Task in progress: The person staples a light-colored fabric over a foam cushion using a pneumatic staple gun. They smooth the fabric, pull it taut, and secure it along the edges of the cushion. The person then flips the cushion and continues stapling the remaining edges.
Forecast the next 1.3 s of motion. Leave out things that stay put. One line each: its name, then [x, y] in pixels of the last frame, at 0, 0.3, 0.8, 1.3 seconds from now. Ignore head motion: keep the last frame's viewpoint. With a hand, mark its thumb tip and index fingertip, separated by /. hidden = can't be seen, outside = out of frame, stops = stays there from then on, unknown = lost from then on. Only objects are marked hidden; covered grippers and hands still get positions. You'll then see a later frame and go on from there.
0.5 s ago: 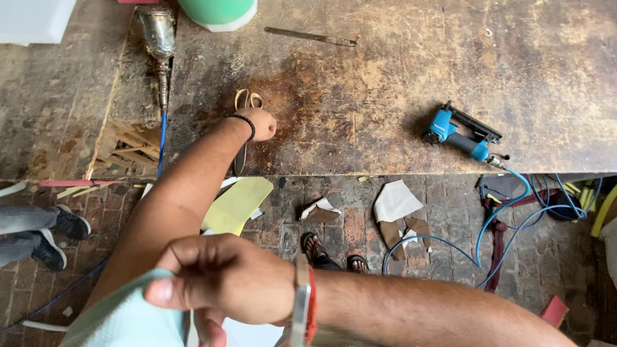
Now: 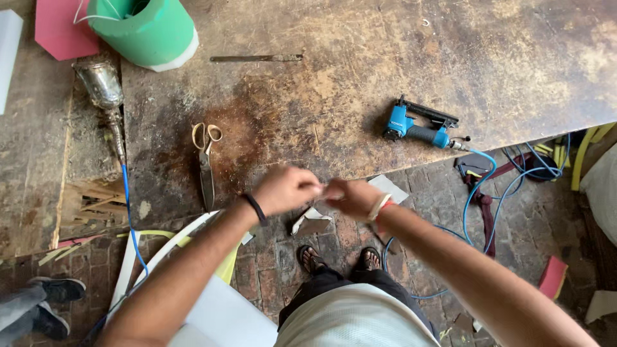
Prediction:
left hand: [323, 193]/[321, 194] [548, 310]/[551, 309] [616, 164]/outside [544, 125]/[537, 126]
right hand: [326, 205]/[327, 199] [418, 142]/[421, 137] [421, 72]/[421, 69] outside

